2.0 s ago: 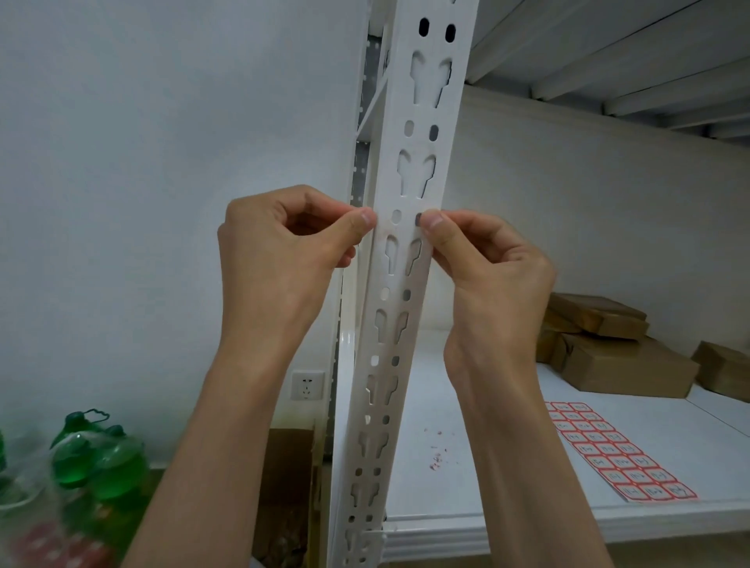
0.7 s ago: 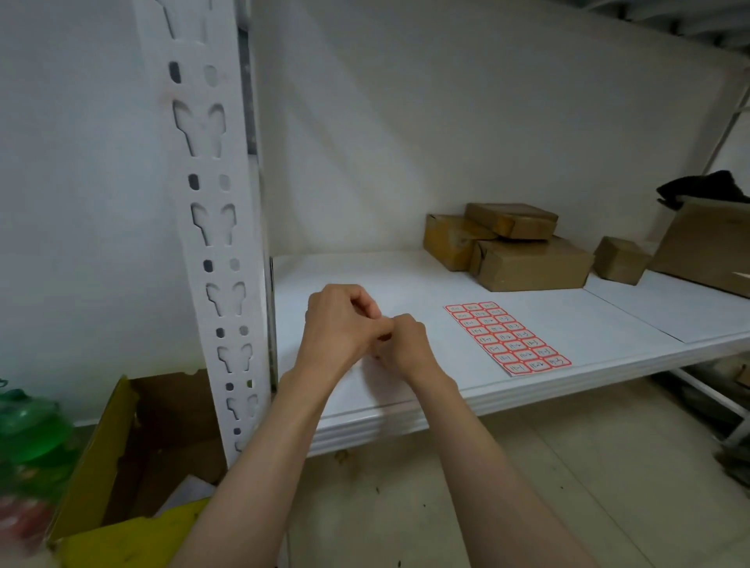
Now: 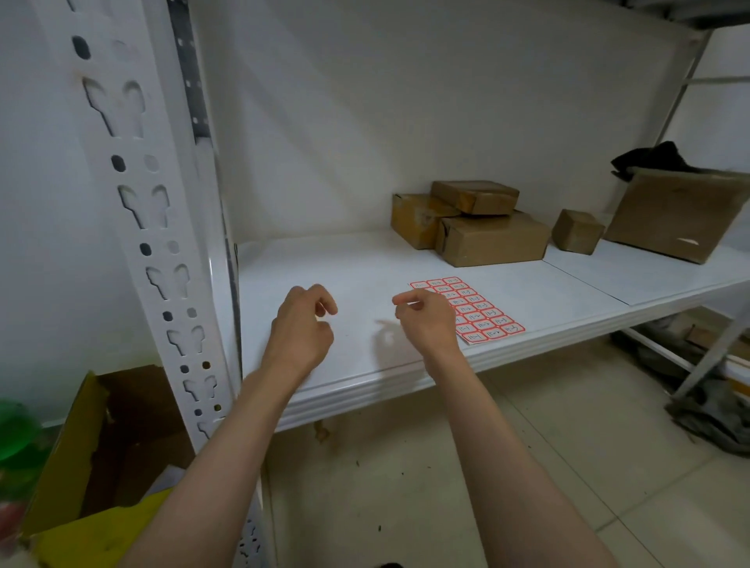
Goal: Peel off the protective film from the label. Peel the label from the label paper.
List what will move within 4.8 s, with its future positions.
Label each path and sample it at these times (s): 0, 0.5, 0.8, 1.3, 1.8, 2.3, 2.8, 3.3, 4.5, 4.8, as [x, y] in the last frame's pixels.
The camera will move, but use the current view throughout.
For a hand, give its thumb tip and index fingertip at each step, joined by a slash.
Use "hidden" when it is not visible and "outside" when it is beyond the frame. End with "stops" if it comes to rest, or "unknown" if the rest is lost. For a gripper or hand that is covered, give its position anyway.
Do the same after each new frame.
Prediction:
sheet of red-bordered labels: [468, 309] [468, 309] [439, 320] [439, 344] [438, 336] [415, 356] [396, 379] [375, 371] [385, 375] [393, 374]
single red-bordered label marked 15-1: [420, 285] [420, 285] [420, 285] [402, 318] [402, 297] [387, 303] [397, 307] [396, 297] stops
left hand: [315, 318]/[333, 315] [396, 327]/[402, 332] [431, 361]/[434, 339] [431, 377]/[436, 359] [423, 345]/[409, 309] [388, 291]/[390, 283] [398, 293]/[389, 290] [401, 290]/[391, 283] [388, 288]/[390, 289] [382, 285]/[387, 290]
right hand: [406, 306]/[394, 299] [448, 341]/[446, 311] [439, 336]/[436, 329] [445, 336]/[467, 318] [456, 313]/[452, 314] [434, 289]/[439, 263] [409, 295]/[407, 306] [415, 290]/[404, 298] [403, 299]/[398, 304] [411, 290]/[414, 295]

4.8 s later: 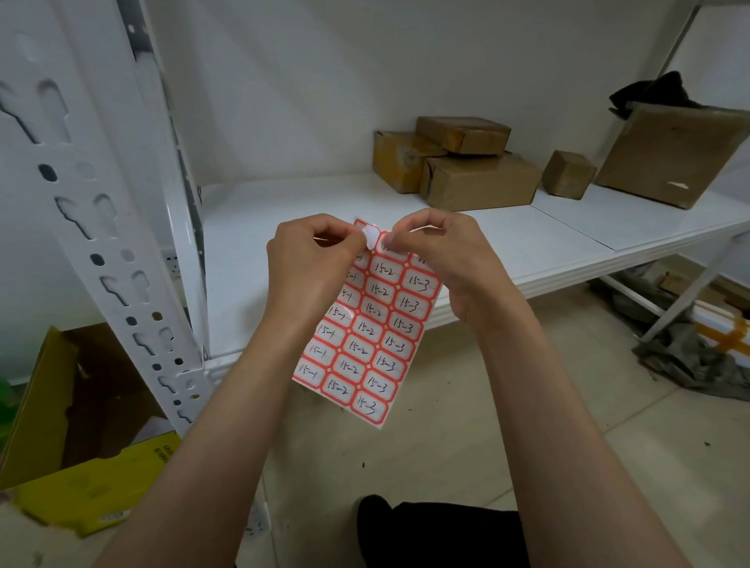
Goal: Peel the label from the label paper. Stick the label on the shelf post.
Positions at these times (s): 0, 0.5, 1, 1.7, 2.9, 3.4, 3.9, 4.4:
sheet of red-bordered labels: [368, 321] [376, 316] [385, 311] [375, 265] [419, 274] stops
single red-bordered label marked 15-1: [369, 235] [339, 243] [377, 264] [338, 218] [321, 147] [255, 56] [96, 45] [42, 73]
left hand: [357, 225]/[363, 231] [358, 232]/[359, 235] [367, 247]/[369, 266] [325, 217]/[327, 227] [294, 157]/[301, 156] [241, 44]/outside outside outside
right hand: [390, 231]/[393, 236] [395, 242]/[389, 249] [412, 232]/[403, 240] [396, 249]/[405, 254] [342, 157]/[335, 148] [234, 44]/[228, 39] [30, 0]/outside outside

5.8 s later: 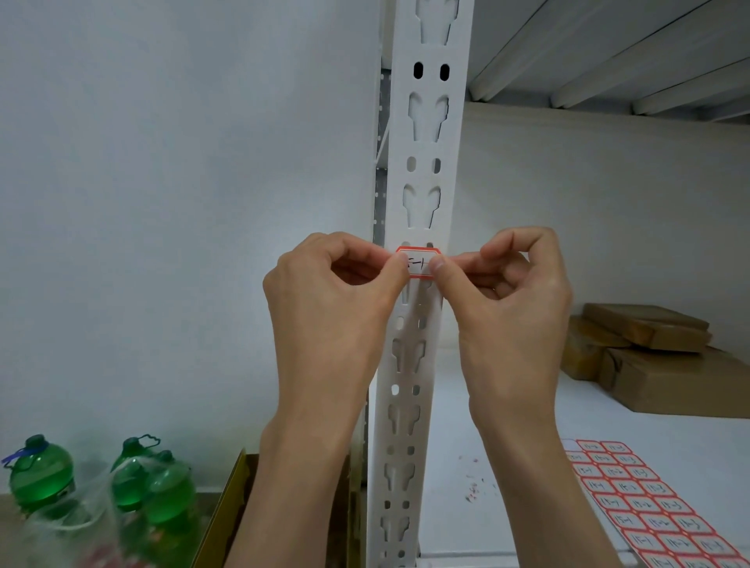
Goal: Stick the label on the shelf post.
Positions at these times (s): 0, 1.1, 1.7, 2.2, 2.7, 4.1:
left hand: [406, 245]/[398, 253] [407, 245]/[416, 244] [433, 231]/[429, 262] [412, 228]/[423, 260] [413, 260]/[417, 238] [406, 231]/[412, 243]
right hand: [433, 253]/[478, 247] [425, 243]/[426, 240] [434, 255]/[416, 238] [435, 239]/[427, 241] [426, 255]/[430, 236] [439, 237]/[425, 242]

